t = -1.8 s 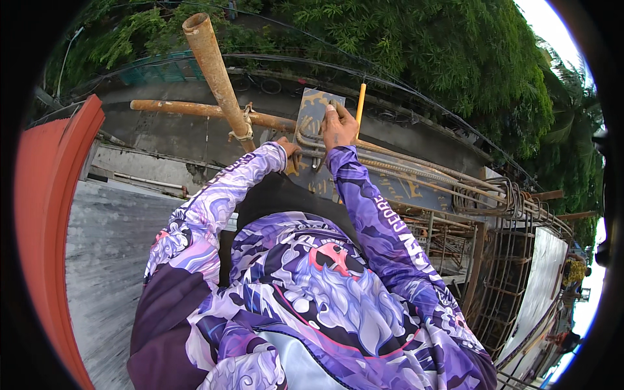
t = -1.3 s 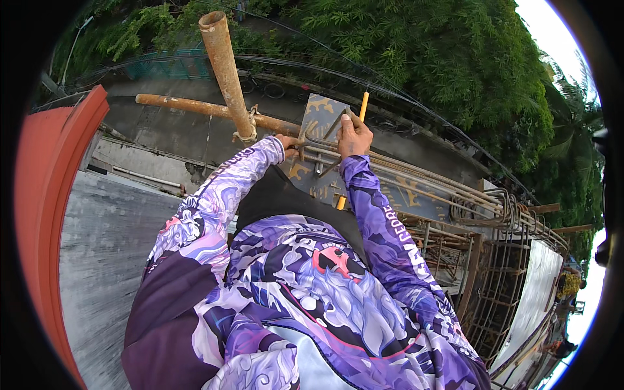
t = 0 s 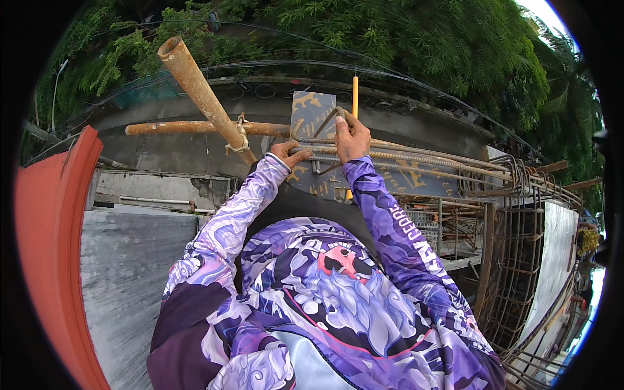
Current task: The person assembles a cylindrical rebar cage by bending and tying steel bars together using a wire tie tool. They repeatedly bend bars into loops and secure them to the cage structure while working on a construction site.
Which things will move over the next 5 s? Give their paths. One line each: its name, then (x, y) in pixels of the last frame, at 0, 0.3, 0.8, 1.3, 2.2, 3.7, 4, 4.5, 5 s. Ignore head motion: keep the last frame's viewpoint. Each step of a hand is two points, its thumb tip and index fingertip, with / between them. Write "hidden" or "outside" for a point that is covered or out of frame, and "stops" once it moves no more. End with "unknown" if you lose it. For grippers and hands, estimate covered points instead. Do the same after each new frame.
rectangular rebar stirrup loop: (328, 139) (328, 137) (325, 139) (316, 143) (300, 149) (318, 126) (315, 133) (310, 134) (310, 136)
long hooked steel rebars: (409, 153) (409, 153) (409, 153) (409, 153) (407, 149) (422, 144) (419, 151) stops
left hand: (308, 153)/(301, 154) (311, 141)/(301, 145) (309, 148)/(300, 149) (306, 153)/(301, 150) (296, 138)/(298, 130) (312, 133)/(302, 123) (314, 148)/(303, 129) (317, 147)/(299, 127) (317, 151)/(296, 128)
right hand: (339, 118)/(342, 114) (342, 119)/(345, 115) (334, 118)/(340, 112) (317, 106)/(321, 104) (292, 132)/(295, 116) (313, 108)/(320, 114) (313, 116)/(322, 123) (300, 93)/(308, 103) (303, 96)/(308, 107)

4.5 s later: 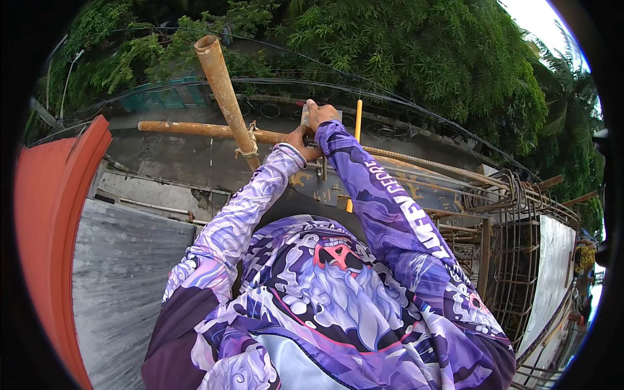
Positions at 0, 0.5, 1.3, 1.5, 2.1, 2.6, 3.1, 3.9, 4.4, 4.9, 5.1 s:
rectangular rebar stirrup loop: (317, 141) (317, 142) (319, 138) (318, 137) (313, 138) (323, 139) (305, 122) (325, 114) (314, 136) (299, 135) (316, 114)
long hooked steel rebars: (414, 162) (412, 159) (409, 160) (410, 159) (404, 156) (416, 168) (423, 166) (431, 164) (438, 158) (421, 147) (411, 164)
left hand: (322, 152)/(308, 133) (323, 156)/(305, 134) (316, 149)/(309, 131) (316, 147)/(307, 128) (310, 145)/(306, 128) (319, 148)/(316, 142) (331, 150)/(331, 144) (352, 161)/(353, 156) (347, 157)/(348, 154) (317, 146)/(319, 143) (284, 155)/(285, 150)
right hand: (310, 102)/(317, 113) (313, 105)/(316, 117) (313, 116)/(326, 123) (309, 118)/(325, 129) (301, 123)/(318, 136) (309, 129)/(323, 143) (294, 127)/(305, 139) (314, 120)/(316, 128) (306, 118)/(307, 125) (301, 125)/(301, 130) (301, 121)/(306, 134)

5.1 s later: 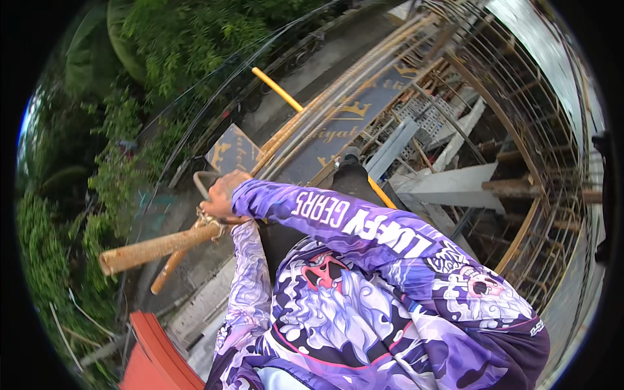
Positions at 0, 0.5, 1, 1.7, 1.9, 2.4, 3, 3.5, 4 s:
rectangular rebar stirrup loop: (207, 185) (226, 195) (229, 197) (229, 195) (230, 192) (228, 195) (225, 202) stops
long hooked steel rebars: (317, 105) (286, 128) (295, 123) (301, 109) (303, 110) (294, 114) (285, 130) (291, 122) (289, 122)
left hand: (240, 209)/(237, 204) (224, 206)/(216, 199) (225, 196)/(222, 192) (216, 187)/(224, 189) (223, 185)/(227, 189) (221, 187)/(222, 185) (195, 197)/(222, 188) (205, 201)/(226, 200) (210, 203)/(224, 199)
right hand: (204, 209)/(222, 202) (205, 198)/(232, 194) (199, 202)/(230, 194) (230, 209)/(228, 185) (232, 206)/(227, 185) (226, 207)/(225, 186) (227, 204)/(227, 181) (229, 206)/(230, 184) (227, 207)/(230, 186)

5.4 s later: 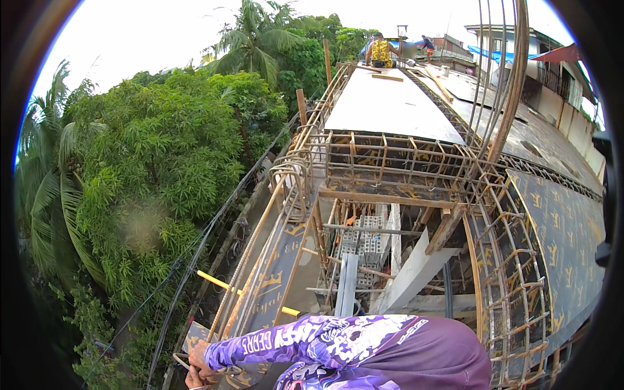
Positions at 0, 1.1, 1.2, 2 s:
rectangular rebar stirrup loop: (185, 360) (186, 367) (186, 366) (208, 368)
long hooked steel rebars: (249, 253) (246, 256) (246, 257) (235, 297)
left hand: (188, 359)/(196, 357) (191, 357)/(197, 356) (190, 358)/(197, 357) (152, 383)/(147, 384)

